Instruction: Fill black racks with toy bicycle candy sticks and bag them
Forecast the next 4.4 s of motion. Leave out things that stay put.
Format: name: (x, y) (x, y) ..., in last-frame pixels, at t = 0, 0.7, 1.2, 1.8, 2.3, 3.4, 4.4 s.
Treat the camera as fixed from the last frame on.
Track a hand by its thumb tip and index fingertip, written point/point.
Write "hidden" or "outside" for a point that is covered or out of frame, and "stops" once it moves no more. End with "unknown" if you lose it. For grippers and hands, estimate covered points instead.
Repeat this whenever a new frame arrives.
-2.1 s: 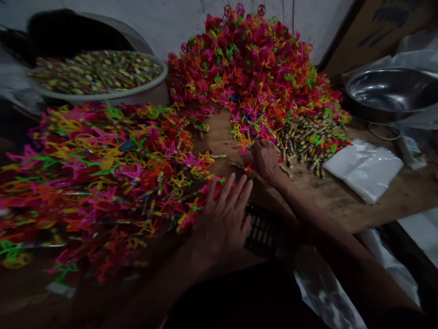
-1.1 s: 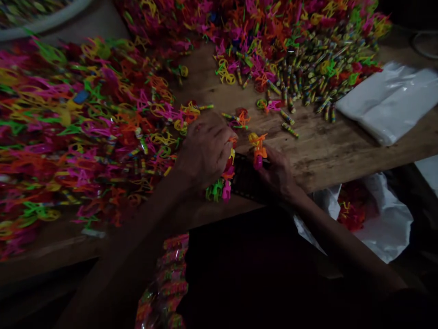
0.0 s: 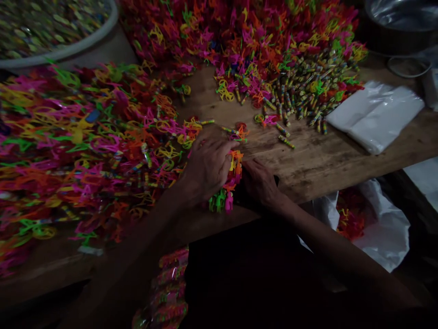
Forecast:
yellow toy bicycle candy stick: (194, 126) (194, 126) (194, 126) (201, 121) (269, 154) (244, 193) (237, 190)
left hand: (230, 155)/(240, 147) (233, 159)/(241, 153) (242, 156)/(246, 157) (239, 156)/(242, 160) unknown
right hand: (242, 169)/(238, 176) (239, 171)/(236, 173) (245, 170)/(234, 172) (217, 121)/(218, 126) (279, 159)/(276, 162) (244, 196)/(243, 201) (242, 193)/(237, 199)

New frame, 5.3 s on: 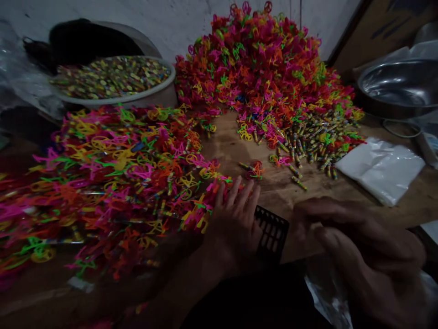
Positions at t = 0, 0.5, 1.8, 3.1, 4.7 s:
black slotted plastic rack: (270, 234) (270, 234) (264, 225) (268, 218) (268, 218)
orange and green toy bicycle candy stick: (255, 169) hidden (283, 208) hidden hidden
left hand: (254, 218)/(259, 188) (251, 221)/(258, 190) (248, 215)/(258, 182) (258, 195)/(259, 190) (254, 193)/(257, 194)
right hand: (308, 215)/(294, 202) (248, 162)/(246, 163) (275, 216)/(273, 217) (259, 203)/(250, 201) unknown

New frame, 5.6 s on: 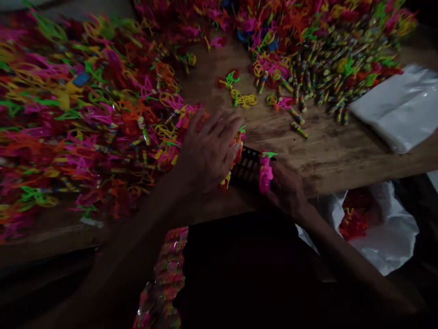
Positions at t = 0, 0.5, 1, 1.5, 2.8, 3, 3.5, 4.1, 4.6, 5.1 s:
pink and green toy bicycle candy stick: (266, 173) (244, 179) (241, 168) (231, 182) stops
pink toy bicycle candy stick with yellow wheel: (281, 102) (281, 102) (281, 102) (281, 102) (275, 107) (272, 138) (274, 145) (285, 143) (256, 144) (246, 142)
left hand: (239, 141)/(246, 120) (238, 138)/(245, 121) (248, 169)/(252, 128) (243, 156)/(256, 125) (242, 135)/(244, 118) (241, 136)/(244, 117) (238, 140)/(242, 119) (243, 131)/(248, 117) (243, 133)/(247, 131) (248, 129)/(250, 123)
right hand: (262, 178)/(257, 168) (240, 180)/(237, 183) (239, 187)/(235, 188) (234, 182)/(230, 182) (284, 114)/(283, 116) (274, 152)/(271, 153) (267, 160)/(265, 159) (265, 156)/(268, 156) (249, 148)/(245, 154) (245, 150)/(239, 155)

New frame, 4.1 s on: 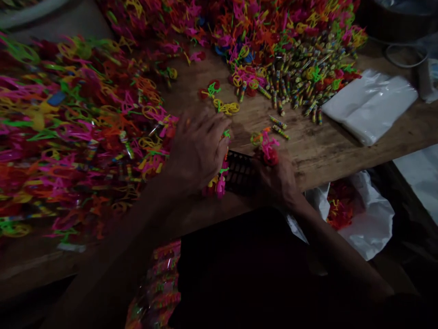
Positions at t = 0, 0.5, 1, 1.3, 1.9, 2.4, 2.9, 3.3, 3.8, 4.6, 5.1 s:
pink toy bicycle candy stick with yellow wheel: (267, 146) (241, 149) (231, 148) hidden hidden hidden hidden hidden hidden hidden hidden
orange and pink toy bicycle candy stick: hidden hidden hidden hidden hidden (257, 156) (253, 181) (240, 181) (226, 188) hidden hidden
pink toy bicycle candy stick with lime wheel: hidden hidden hidden hidden hidden (252, 99) (252, 99) (252, 99) (252, 99) (261, 107) (266, 112)
left hand: (226, 138)/(230, 125) (227, 140)/(231, 138) (230, 136)/(232, 130) (236, 139)/(237, 148) (234, 137)/(236, 146) (241, 134)/(244, 124) (231, 148)/(231, 127) (230, 149)/(232, 127) (239, 153)/(233, 120) (245, 154)/(242, 129) (248, 154)/(245, 131)
right hand: (250, 160)/(254, 159) (235, 154)/(232, 160) (232, 156)/(227, 161) (244, 143)/(238, 145) (273, 92)/(271, 88) (265, 159)/(259, 156) (249, 187)/(243, 176) (237, 186)/(231, 183) (232, 186)/(225, 187) unknown

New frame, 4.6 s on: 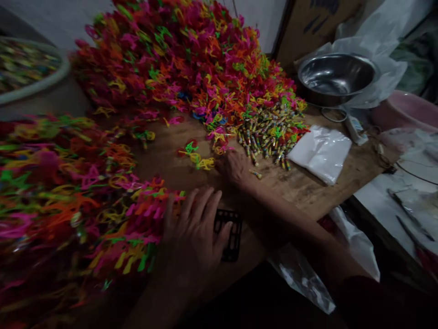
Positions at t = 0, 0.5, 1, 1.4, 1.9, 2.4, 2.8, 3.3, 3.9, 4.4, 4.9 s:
pink toy bicycle candy stick with lime wheel: (237, 169) (243, 173) (242, 217) (226, 214) (218, 224) hidden hidden hidden hidden hidden hidden
yellow and pink toy bicycle candy stick: hidden (219, 140) (219, 140) (219, 140) (219, 140) (219, 140) (226, 146) (228, 181) (239, 177) (235, 243) (224, 252)
yellow toy bicycle candy stick with green trim: (203, 163) (203, 163) (203, 163) (203, 163) (203, 163) (221, 158) (237, 153) (267, 216) (265, 211) (264, 206) (264, 206)
left hand: (226, 219)/(221, 192) (229, 219)/(224, 193) (216, 205)/(220, 203) (215, 205)/(221, 196) (222, 203)/(224, 196) (222, 208)/(222, 213) (223, 207)/(223, 211) (223, 208)/(225, 206) (221, 200)/(225, 204) stops

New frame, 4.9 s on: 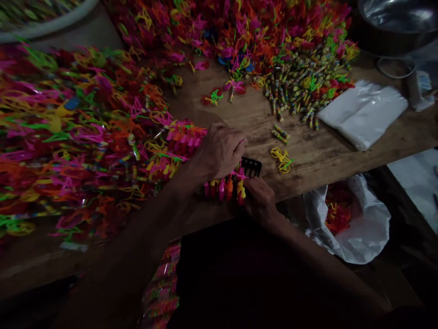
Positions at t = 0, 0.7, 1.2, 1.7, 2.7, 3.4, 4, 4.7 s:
pink and red toy bicycle candy stick: (235, 88) (235, 88) (235, 88) (239, 89) (254, 153) (245, 158) hidden hidden
left hand: (242, 141)/(243, 149) (244, 161)/(248, 147) (256, 170)/(252, 141) (248, 164)/(252, 141) (239, 143)/(244, 139) (237, 145)/(244, 144) (250, 152)/(250, 153) (247, 156)/(249, 159)
right hand: (243, 190)/(234, 186) (236, 190)/(228, 187) (256, 114)/(254, 121) (246, 97)/(245, 93) (254, 163)/(248, 159) (246, 162)/(239, 162) (252, 159)/(246, 160) (240, 84)/(240, 81)

